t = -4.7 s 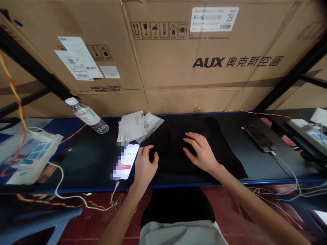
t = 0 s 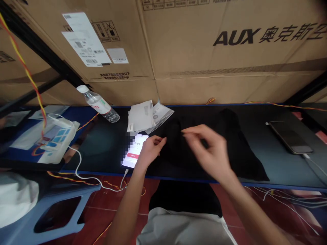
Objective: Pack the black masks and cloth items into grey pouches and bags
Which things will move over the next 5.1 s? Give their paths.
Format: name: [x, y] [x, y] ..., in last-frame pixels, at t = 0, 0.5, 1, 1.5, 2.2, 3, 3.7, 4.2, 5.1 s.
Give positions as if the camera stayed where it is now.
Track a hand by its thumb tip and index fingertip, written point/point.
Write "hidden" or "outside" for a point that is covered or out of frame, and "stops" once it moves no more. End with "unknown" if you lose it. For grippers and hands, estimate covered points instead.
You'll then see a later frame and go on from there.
black cloth garment: [207, 146] [205, 145] [205, 143] [203, 143] [203, 144] [205, 143] [204, 140] [204, 141] [200, 140]
left hand: [166, 138]/[163, 142] [159, 139]/[159, 145] [162, 136]/[161, 139] [166, 142]/[161, 139] [161, 133]/[159, 139] [157, 129]/[158, 139] [170, 128]/[170, 121] [198, 152]/[185, 127] [183, 142]/[177, 126]

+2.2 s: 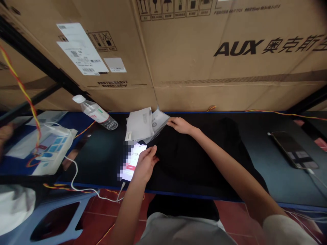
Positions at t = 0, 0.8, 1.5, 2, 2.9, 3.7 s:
left hand: [160, 145]/[159, 150] [157, 140]/[157, 150] [170, 142]/[169, 134] [198, 164]/[185, 137] [184, 153]/[177, 136] [190, 131]/[191, 124]
right hand: [167, 123]/[167, 125] [166, 125]/[168, 124] [196, 116]/[189, 112] [208, 158]/[208, 141] [201, 138]/[205, 124] [217, 120]/[220, 116]

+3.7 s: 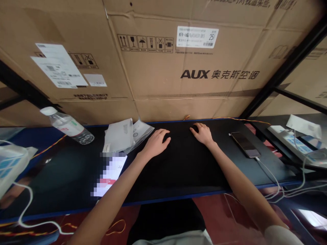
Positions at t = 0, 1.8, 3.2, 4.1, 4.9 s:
black cloth garment: [180, 160] [179, 131] [180, 156] [182, 154] [182, 155]
left hand: [169, 138]/[169, 132] [175, 156]/[173, 146] [164, 135]/[162, 133] [169, 131]/[167, 129] [166, 136]/[162, 135]
right hand: [192, 127]/[194, 124] [195, 127]/[195, 124] [195, 128]/[198, 123] [193, 127]/[196, 120] [203, 128]/[203, 128]

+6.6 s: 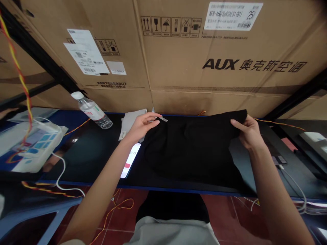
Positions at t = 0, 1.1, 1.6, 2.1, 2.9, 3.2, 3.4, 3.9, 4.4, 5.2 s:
black cloth garment: [193, 150] [201, 176] [191, 151] [190, 152] [186, 153] [186, 152] [185, 152] [188, 152] stops
left hand: [160, 121]/[161, 117] [148, 138]/[147, 130] [162, 125]/[162, 122] [160, 132]/[159, 128] [160, 130]/[159, 132] [160, 130]/[159, 133] [160, 128]/[159, 131] [160, 127]/[162, 124] [174, 134]/[173, 134] [165, 153]/[168, 151]
right hand: [230, 121]/[232, 116] [278, 139]/[293, 130] [216, 126]/[219, 121] [216, 125]/[220, 119] [184, 120]/[185, 123] [193, 120]/[193, 123] [192, 120]/[191, 123] [180, 128]/[176, 124] [189, 130]/[185, 132] [182, 127]/[180, 121]

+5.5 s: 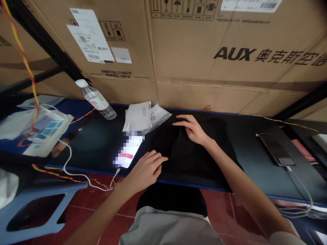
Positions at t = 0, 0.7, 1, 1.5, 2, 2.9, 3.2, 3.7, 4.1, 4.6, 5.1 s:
black cloth garment: [197, 150] [197, 153] [195, 154] [194, 154] [191, 151] [196, 149] [196, 147] [195, 147] [200, 145] [203, 139] [202, 132]
left hand: [160, 165]/[168, 161] [156, 134]/[153, 143] [149, 141]/[146, 148] [182, 141]/[183, 137] [175, 137]/[181, 132] [181, 121]/[173, 127] [181, 117]/[178, 114] [168, 161]/[173, 154] [160, 133]/[165, 128] [169, 96]/[165, 97] [160, 92]/[162, 89]
right hand: [187, 128]/[174, 126] [160, 153]/[163, 146] [175, 154]/[181, 151] [188, 154]/[187, 149] [189, 149]/[195, 143] [212, 121]/[213, 120] [222, 114]/[224, 109] [218, 168]/[214, 161] [258, 140]/[249, 134] [249, 95]/[248, 98] [286, 98]/[279, 94]

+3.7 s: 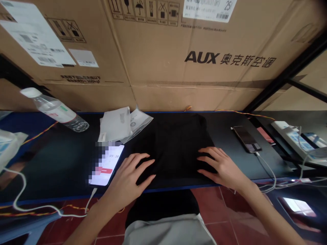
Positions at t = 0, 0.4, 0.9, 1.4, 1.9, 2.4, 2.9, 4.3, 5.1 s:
black cloth garment: [178, 150] [180, 148] [184, 141] [180, 136] [178, 152] [181, 153] [180, 148] [183, 150] [182, 152]
left hand: [151, 169]/[156, 161] [138, 141]/[144, 136] [142, 102]/[139, 103] [132, 99]/[135, 95] [136, 174]/[141, 170] [167, 122]/[165, 121] [161, 117]/[160, 119] [160, 136]/[164, 137] [168, 171]/[175, 150]
right hand: [201, 167]/[197, 160] [230, 135]/[222, 131] [218, 96]/[218, 99] [244, 98]/[239, 94] [217, 181]/[215, 179] [199, 120]/[202, 118] [204, 115]/[207, 114] [214, 134]/[214, 132] [206, 172]/[202, 163]

